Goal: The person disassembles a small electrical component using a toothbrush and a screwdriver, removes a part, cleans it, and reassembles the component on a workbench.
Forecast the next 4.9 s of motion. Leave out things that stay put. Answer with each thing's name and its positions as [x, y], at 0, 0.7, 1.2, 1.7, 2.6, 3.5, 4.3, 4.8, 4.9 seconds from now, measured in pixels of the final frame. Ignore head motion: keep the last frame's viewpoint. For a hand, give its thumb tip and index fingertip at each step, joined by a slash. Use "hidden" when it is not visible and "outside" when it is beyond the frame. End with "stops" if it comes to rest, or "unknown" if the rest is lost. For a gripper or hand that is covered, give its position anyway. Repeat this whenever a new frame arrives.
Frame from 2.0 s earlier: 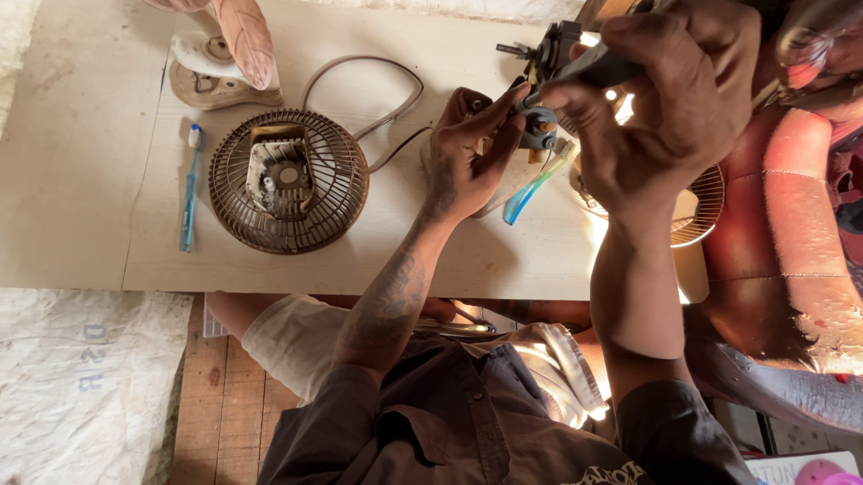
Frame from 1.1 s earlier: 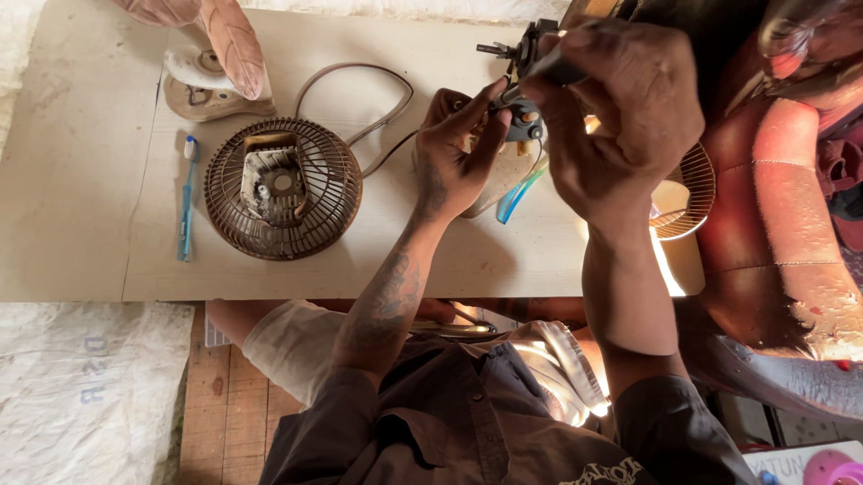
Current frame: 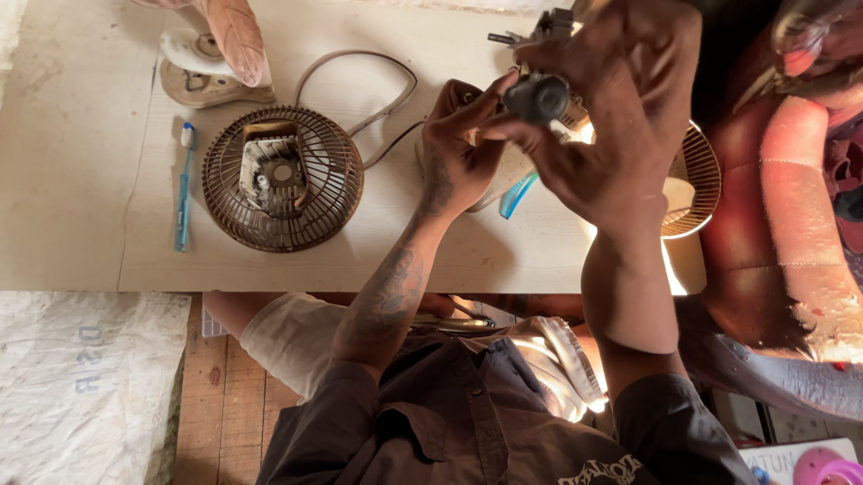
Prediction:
black-handled screwdriver: [538, 98] [572, 73] [682, 94] [554, 151] stops
grey gearbox cover plate: [527, 114] [527, 114] [527, 114] [515, 104] [515, 105] [517, 110] [515, 99] [417, 132] [416, 168]
left hand: [512, 117]/[515, 73] [516, 111]/[515, 72] [499, 104]/[499, 71] [490, 99]/[484, 84] [493, 98]/[495, 76] [498, 109]/[498, 81] [498, 92]/[487, 73] [412, 132]/[407, 118] [419, 163]/[414, 146]
right hand: [494, 111]/[552, 37] [556, 81]/[609, 22] [649, 110]/[682, 58] [506, 136]/[539, 106] [509, 138]/[548, 115] [510, 140]/[546, 119] [507, 137]/[539, 105] stops

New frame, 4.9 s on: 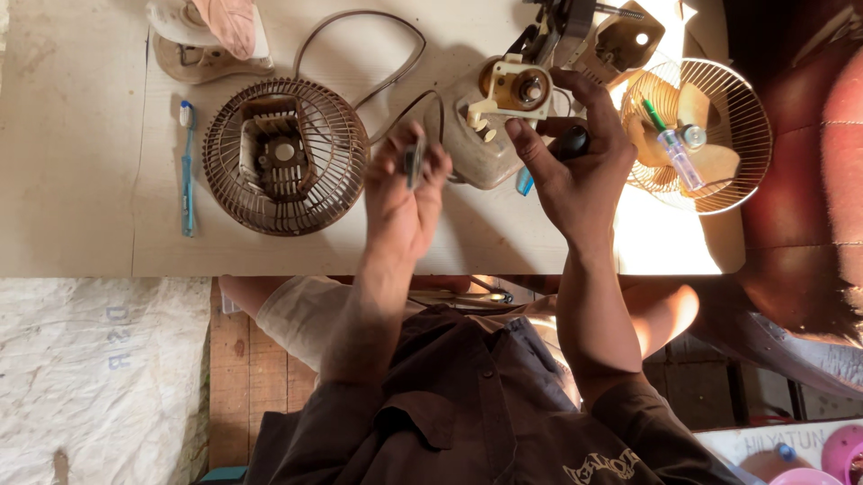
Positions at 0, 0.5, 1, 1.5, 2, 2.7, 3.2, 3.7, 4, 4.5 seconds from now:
black-handled screwdriver: [569, 144] [581, 188] [530, 225] [543, 226] [516, 200] [431, 191] [469, 209] [519, 195] [550, 185] [540, 159]
grey gearbox cover plate: [414, 163] [454, 195] [474, 201] [492, 195] [477, 194] [398, 165] [400, 158] stops
left hand: [419, 154]/[413, 135] [462, 193]/[479, 185] [480, 194]/[491, 185] [453, 190]/[477, 188] [408, 181]/[415, 184] [399, 162]/[392, 154] [399, 179]/[400, 166] [438, 163]/[415, 128] [513, 125]/[526, 89] [505, 108]/[500, 90]
right hand: [512, 124]/[554, 78] [511, 180]/[570, 121] [466, 230]/[499, 172] [485, 227]/[509, 177] [481, 211]/[489, 175] [410, 199]/[415, 152] [440, 217]/[443, 178] [477, 186]/[491, 166] [508, 158]/[535, 131] [494, 144]/[533, 85]

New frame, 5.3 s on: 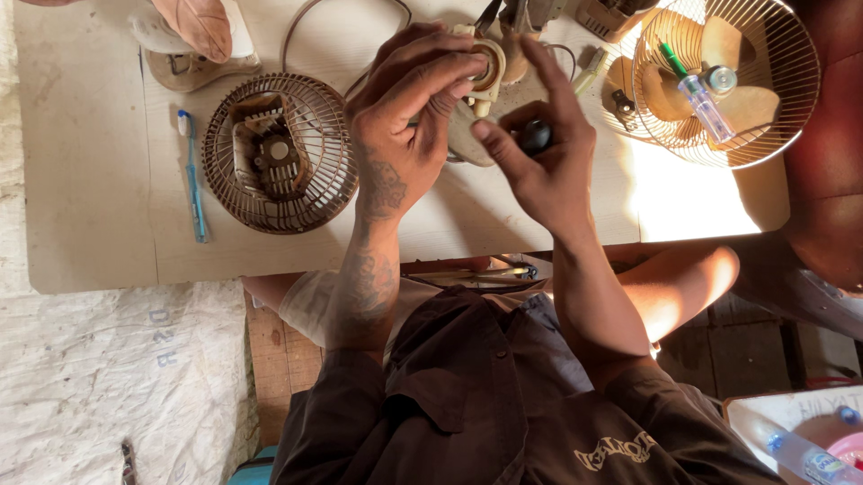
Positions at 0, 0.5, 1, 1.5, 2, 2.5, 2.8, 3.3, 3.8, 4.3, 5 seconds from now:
black-handled screwdriver: [533, 137] [534, 188] [488, 206] [474, 209] [519, 184] [556, 145] [550, 145] [545, 132] [542, 128] stops
left hand: [464, 79]/[477, 62] [356, 202]/[339, 177] [400, 229]/[390, 213] [416, 208]/[413, 200] [415, 123]/[405, 112] [425, 84]/[426, 69] [436, 88]/[439, 75] [462, 85]/[453, 71] [471, 100]/[458, 83] [464, 99]/[461, 88] [448, 89]/[441, 82]
right hand: [481, 127]/[526, 52] [495, 187]/[501, 168] [455, 213]/[459, 199] [448, 217]/[452, 198] [477, 174]/[482, 168] [498, 118]/[526, 89] [498, 118]/[523, 87] [496, 114]/[524, 78] [489, 118]/[519, 78] [490, 119]/[520, 84] [502, 100]/[516, 65]

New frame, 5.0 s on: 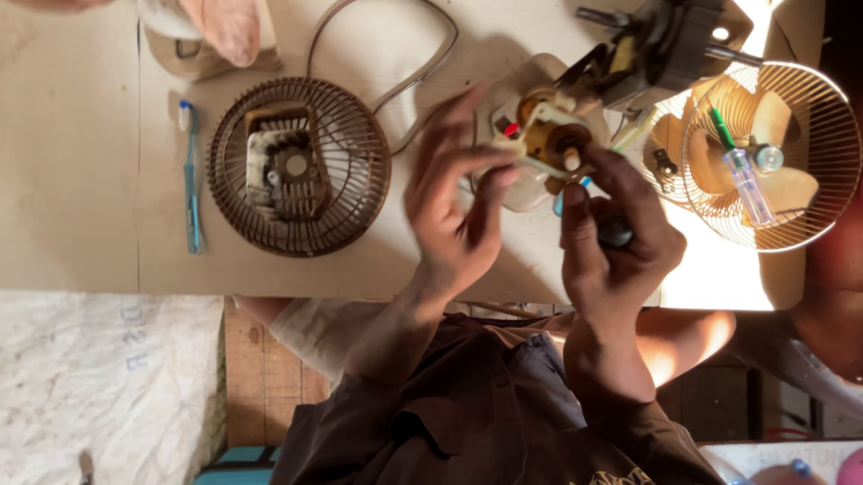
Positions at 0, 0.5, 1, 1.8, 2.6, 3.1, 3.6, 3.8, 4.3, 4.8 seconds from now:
black-handled screwdriver: [611, 229] [638, 214] [631, 215] [626, 226] [633, 226] [637, 222] [631, 222] [631, 222] [634, 221] [646, 214]
plastic shaft with brown gear: [570, 148] [615, 131] [610, 131] [581, 151] [588, 163] [591, 157] [592, 152] [590, 155] [594, 155] [600, 151]
left hand: [518, 164]/[512, 155] [560, 180]/[560, 165] [561, 182]/[559, 165] [559, 168]/[558, 149] [552, 170]/[553, 147] [556, 169]/[558, 152] [560, 168]/[559, 154] [567, 168]/[562, 155] [569, 172]/[570, 159] [571, 187]/[579, 164]
right hand: [575, 186]/[599, 155] [604, 163]/[630, 126] [599, 156]/[623, 119] [567, 188]/[627, 144] [564, 178]/[597, 158] [593, 170]/[603, 156] [601, 171]/[612, 151] [600, 170]/[608, 151] [598, 171]/[607, 150] [611, 160]/[615, 150]

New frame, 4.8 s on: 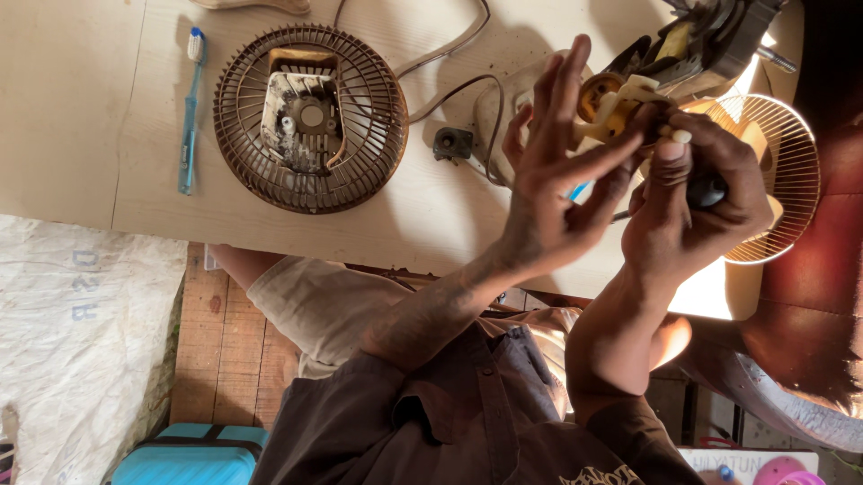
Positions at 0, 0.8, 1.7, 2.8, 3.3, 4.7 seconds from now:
black-handled screwdriver: [697, 193] [711, 192] [740, 222] [612, 233] [597, 217] [629, 180]
plastic shaft with brown gear: [662, 129] [662, 131] [671, 126] [637, 114] [627, 122] [478, 154]
left hand: [622, 164]/[646, 136] [621, 140]/[629, 125] [642, 138]/[673, 105] [626, 141]/[657, 96] [612, 152]/[653, 105] [461, 163]/[455, 133]
right hand: [674, 137]/[675, 131] [672, 136]/[679, 130] [695, 164]/[739, 124] [576, 216]/[567, 194] [564, 209]/[564, 185] [608, 188]/[633, 144]

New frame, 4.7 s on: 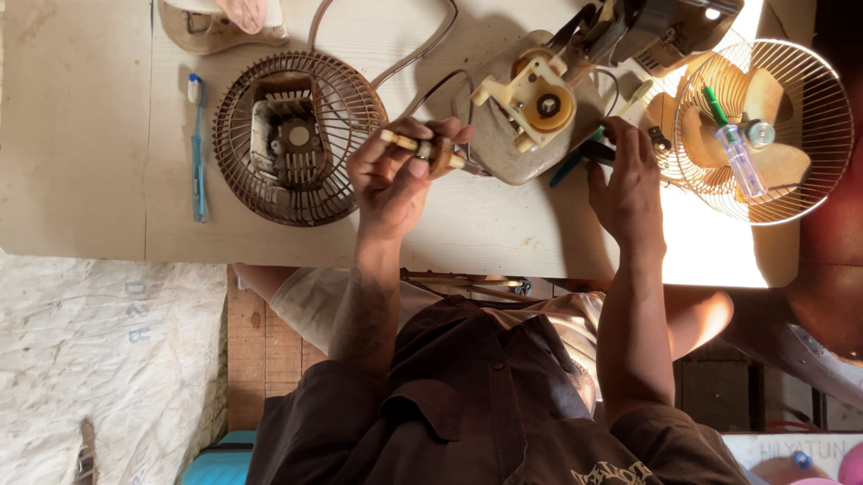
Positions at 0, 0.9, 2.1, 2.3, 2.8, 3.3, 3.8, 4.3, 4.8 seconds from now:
black-handled screwdriver: [600, 154] [599, 182] stops
plastic shaft with brown gear: [430, 152] [440, 178] [473, 176] [473, 174] [478, 173] [474, 172] [478, 165] [468, 177] [468, 221]
left hand: [417, 163]/[402, 136] [435, 181]/[439, 160] [464, 184]/[470, 154] [464, 182]/[470, 155] [467, 183]/[476, 155] [464, 180]/[472, 153] [468, 176]/[472, 146] [460, 184]/[466, 155] [473, 224]/[479, 201]
right hand: [591, 165]/[605, 117] [621, 148]/[633, 132] [512, 126]/[529, 121] [511, 123]/[535, 118] [503, 127]/[534, 136] [498, 144]/[525, 116] [510, 143]/[520, 123] [523, 138]/[536, 122] [498, 230]/[503, 206]

